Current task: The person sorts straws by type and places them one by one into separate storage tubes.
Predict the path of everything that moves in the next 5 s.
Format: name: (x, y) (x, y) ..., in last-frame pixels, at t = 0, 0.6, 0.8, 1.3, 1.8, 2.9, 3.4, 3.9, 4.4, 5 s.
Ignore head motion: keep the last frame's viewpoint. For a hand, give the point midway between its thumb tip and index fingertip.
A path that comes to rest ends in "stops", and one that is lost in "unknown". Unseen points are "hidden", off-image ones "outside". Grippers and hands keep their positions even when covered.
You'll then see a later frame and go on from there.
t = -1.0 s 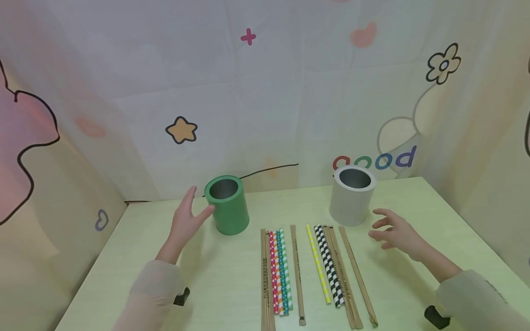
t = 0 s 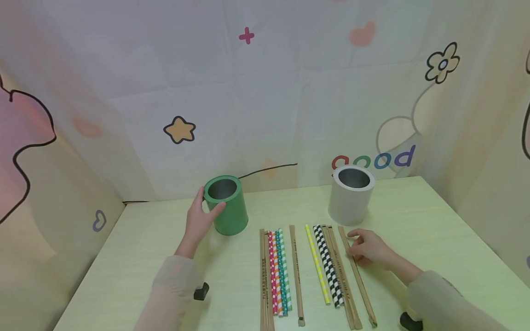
brown paper-wrapped straw: (358, 276) (358, 276) (358, 276) (358, 275) (351, 261) (294, 174) (271, 158) (250, 169) (242, 177) (238, 181)
right hand: (344, 238) (342, 239) (343, 239) (344, 235) (333, 219) (303, 155) (284, 146) (262, 156) (249, 169) (257, 184)

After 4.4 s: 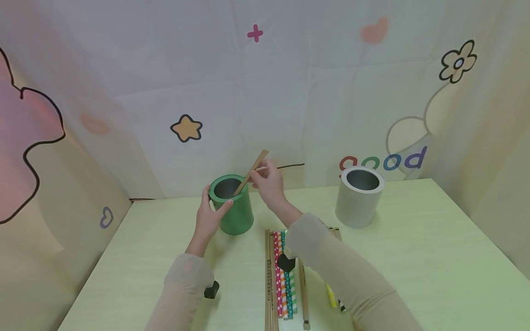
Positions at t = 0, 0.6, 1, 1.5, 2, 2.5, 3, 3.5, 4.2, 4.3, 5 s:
brown paper-wrapped straw: (357, 290) (357, 290) (357, 290) (357, 290) (357, 290) (357, 290) (358, 287) (362, 285) (366, 284) stops
right hand: (256, 169) (263, 185) (276, 196) (301, 205) (325, 219) (337, 231) (336, 237) (335, 237) (339, 236) (340, 236) (339, 227)

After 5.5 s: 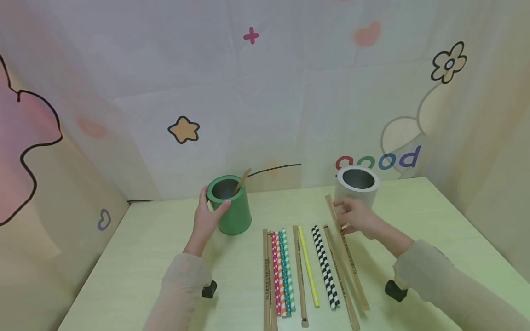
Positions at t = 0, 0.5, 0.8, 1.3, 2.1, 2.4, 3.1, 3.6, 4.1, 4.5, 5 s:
brown paper-wrapped straw: (347, 253) (337, 233) (331, 220) (320, 193) (297, 169) (289, 169) (272, 167) (268, 165) (256, 172) (250, 176) (245, 180)
right hand: (332, 209) (326, 192) (324, 182) (321, 162) (307, 144) (300, 145) (289, 149) (286, 152) (272, 161) (263, 166) (255, 174)

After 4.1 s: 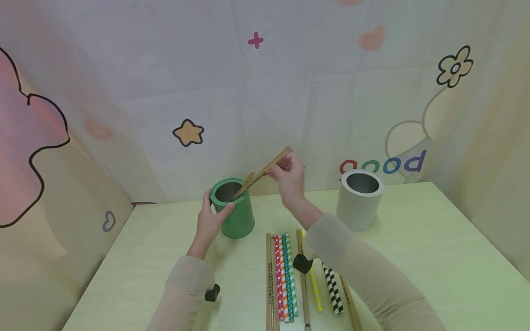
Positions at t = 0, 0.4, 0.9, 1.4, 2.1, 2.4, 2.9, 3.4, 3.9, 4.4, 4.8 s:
brown paper-wrapped straw: (259, 176) (253, 179) (248, 183) stops
brown paper-wrapped straw: (349, 297) (349, 297) (349, 297) (349, 297) (349, 297) (349, 297) (349, 297) (349, 297) (349, 297) (347, 281) (348, 281)
right hand: (276, 164) (267, 169) (259, 177) (261, 187) (279, 200) (290, 202) (309, 209) (326, 220) (331, 232) (329, 236) (328, 237)

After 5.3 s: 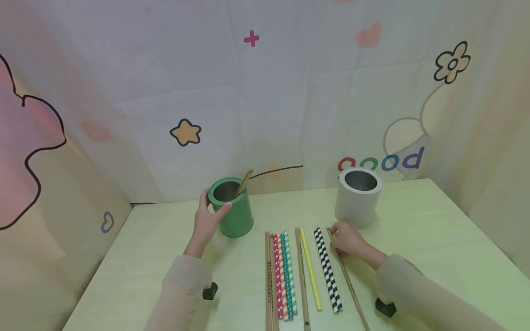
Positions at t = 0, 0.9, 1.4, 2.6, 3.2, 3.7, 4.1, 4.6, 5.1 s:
brown paper-wrapped straw: (349, 279) (343, 269) (330, 251) (290, 184) (273, 158) (264, 155) (256, 165) (252, 174) (247, 180)
right hand: (330, 234) (329, 219) (321, 200) (299, 145) (289, 130) (282, 134) (276, 144) (268, 157) (260, 169)

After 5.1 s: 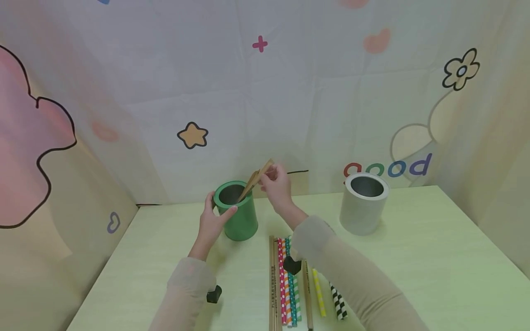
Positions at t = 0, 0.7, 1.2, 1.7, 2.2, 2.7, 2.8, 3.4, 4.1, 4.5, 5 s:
brown paper-wrapped straw: (306, 284) (306, 284) (306, 284) (306, 284) (306, 284) (306, 282) (306, 282) (307, 282) (315, 284) (320, 281) (317, 267)
right hand: (265, 173) (269, 186) (281, 203) (291, 222) (298, 232) (301, 237) (301, 238) (300, 242) (303, 239) (304, 239) (304, 226)

